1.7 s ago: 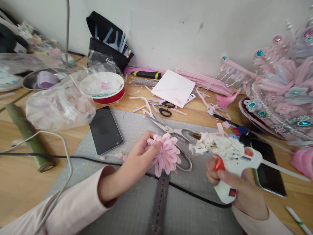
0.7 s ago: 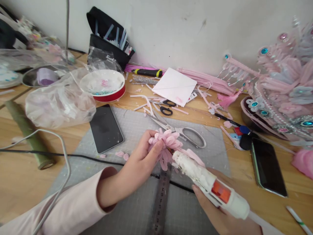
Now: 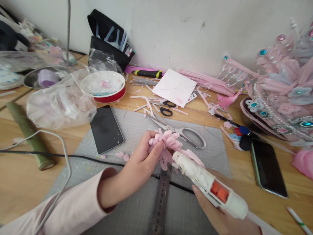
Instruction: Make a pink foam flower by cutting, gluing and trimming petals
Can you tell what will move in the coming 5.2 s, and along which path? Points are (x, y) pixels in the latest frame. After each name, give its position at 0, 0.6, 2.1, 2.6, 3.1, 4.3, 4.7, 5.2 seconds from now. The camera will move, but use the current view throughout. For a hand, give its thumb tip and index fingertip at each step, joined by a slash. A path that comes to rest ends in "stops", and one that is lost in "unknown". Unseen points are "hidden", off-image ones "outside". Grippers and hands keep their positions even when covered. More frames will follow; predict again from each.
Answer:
pink looped-petal flower: (165, 146) (165, 146) (160, 138) (167, 146) (171, 152) (173, 156) stops
white hot glue gun: (206, 182) (212, 173) hidden (208, 135) stops
small pink petal: hidden hidden hidden hidden (202, 149) (184, 149) (187, 148) (182, 152)
left hand: (163, 142)/(164, 143) (164, 141)/(165, 142) (157, 132)/(155, 133) (162, 137)/(164, 139) (168, 142)/(167, 146) (171, 148)/(169, 150) stops
right hand: (197, 189)/(194, 194) (201, 180)/(195, 178) unknown

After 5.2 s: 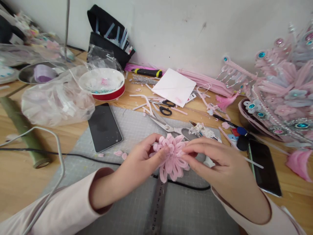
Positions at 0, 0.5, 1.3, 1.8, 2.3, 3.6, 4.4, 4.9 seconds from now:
pink looped-petal flower: (172, 155) (172, 157) (172, 158) (172, 159) (174, 164) (170, 143) (166, 140) (168, 143)
white hot glue gun: (207, 134) (207, 134) (207, 134) (207, 134) (207, 134) (207, 134) (239, 154) (219, 176)
small pink petal: (181, 151) (179, 150) (179, 152) (178, 155) (179, 158) hidden hidden hidden
left hand: (171, 148)/(169, 150) (171, 150)/(170, 150) (172, 151)/(170, 151) (173, 154)/(171, 152) (174, 155)/(173, 154) (166, 139)/(165, 136) (165, 139)/(159, 139) (166, 146)/(157, 145)
right hand: (185, 155)/(180, 156) (186, 157)/(175, 155) (185, 154)/(183, 153) (183, 155)/(183, 162) (183, 157)/(184, 166) (207, 150)/(223, 167) (221, 162)/(215, 163) (201, 179)/(203, 189)

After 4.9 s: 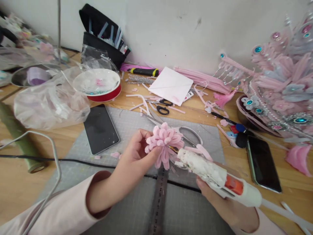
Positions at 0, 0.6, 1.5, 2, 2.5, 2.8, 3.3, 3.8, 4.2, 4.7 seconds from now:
pink looped-petal flower: (164, 142) (165, 144) (164, 143) (150, 123) (145, 121) (139, 121) (152, 131) (165, 147) (166, 151) (168, 153)
white hot glue gun: (215, 175) (216, 174) (215, 171) (219, 141) (209, 145) stops
small pink petal: hidden hidden hidden (133, 163) (133, 163) (132, 164) (134, 197) (177, 145) (178, 150) (176, 150)
left hand: (162, 146)/(153, 145) (164, 149)/(154, 146) (165, 148)/(154, 144) (147, 126)/(143, 123) (142, 124)/(136, 121) (136, 125)/(127, 122) (148, 134)/(139, 130) (163, 149)/(154, 138) (166, 150)/(157, 139) (167, 153)/(159, 142)
right hand: (199, 179)/(200, 189) (198, 179)/(199, 182) (199, 176)/(200, 188) (210, 143)/(209, 158) (204, 148)/(213, 166) (139, 165)/(141, 164) (146, 194)/(140, 199) (185, 150)/(173, 148) (184, 151)/(182, 154) (182, 151)/(181, 154)

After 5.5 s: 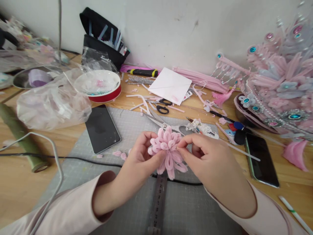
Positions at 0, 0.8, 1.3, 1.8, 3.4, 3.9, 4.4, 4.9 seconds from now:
pink looped-petal flower: (168, 150) (164, 142) (165, 140) hidden (164, 150) (163, 146) (159, 141) (162, 141)
white hot glue gun: (204, 129) (204, 129) (204, 129) (204, 129) (211, 135) (229, 135) (223, 168) hidden
small pink petal: (175, 147) (179, 137) hidden hidden hidden hidden hidden hidden
left hand: (169, 150)/(160, 140) (164, 143)/(158, 132) (165, 146)/(162, 129) unknown
right hand: (183, 148)/(178, 151) (185, 140)/(183, 139) (183, 145)/(180, 149) (186, 139)/(182, 145) (206, 143)/(215, 154) (224, 146)/(216, 142) (203, 178)/(198, 174) unknown

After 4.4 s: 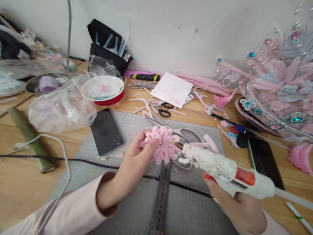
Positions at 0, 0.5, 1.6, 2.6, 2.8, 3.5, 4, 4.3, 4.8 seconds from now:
pink looped-petal flower: (161, 144) (164, 144) (165, 145) (161, 139) (149, 125) (138, 121) (148, 129) (158, 137) (166, 147)
white hot glue gun: (225, 171) hidden (209, 172) (231, 162) (223, 138) (206, 134) stops
small pink petal: hidden hidden hidden hidden hidden (132, 157) (142, 174) (152, 191) (181, 147)
left hand: (158, 139)/(159, 138) (163, 144)/(162, 139) (163, 143)/(163, 141) (156, 135)/(157, 133) (144, 123)/(146, 121) (128, 118)/(131, 118) (140, 125)/(142, 124) (152, 133)/(153, 135) (163, 141)/(163, 141)

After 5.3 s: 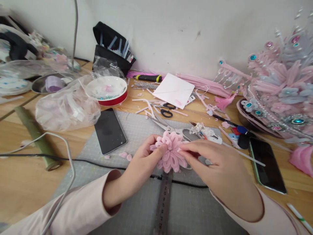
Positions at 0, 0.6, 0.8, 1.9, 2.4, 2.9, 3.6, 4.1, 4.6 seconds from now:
pink looped-petal flower: (170, 151) (170, 151) (170, 152) (170, 151) (169, 151) (166, 138) (164, 135) (166, 136) (169, 138)
white hot glue gun: (209, 134) (209, 134) (209, 134) (209, 134) (209, 134) (209, 134) (226, 135) (223, 167) hidden
small pink petal: (179, 149) (175, 146) (174, 146) (174, 144) (174, 144) hidden hidden hidden hidden
left hand: (168, 145)/(168, 145) (169, 145)/(168, 147) (170, 145)/(168, 149) (168, 146)/(169, 147) (167, 145)/(168, 145) (160, 134)/(161, 133) (155, 133)/(158, 125) (162, 139)/(165, 133) (166, 144)/(169, 136)
right hand: (184, 152)/(178, 150) (181, 147)/(172, 144) (180, 148)/(173, 146) (179, 144)/(178, 148) (179, 145)/(177, 149) unknown

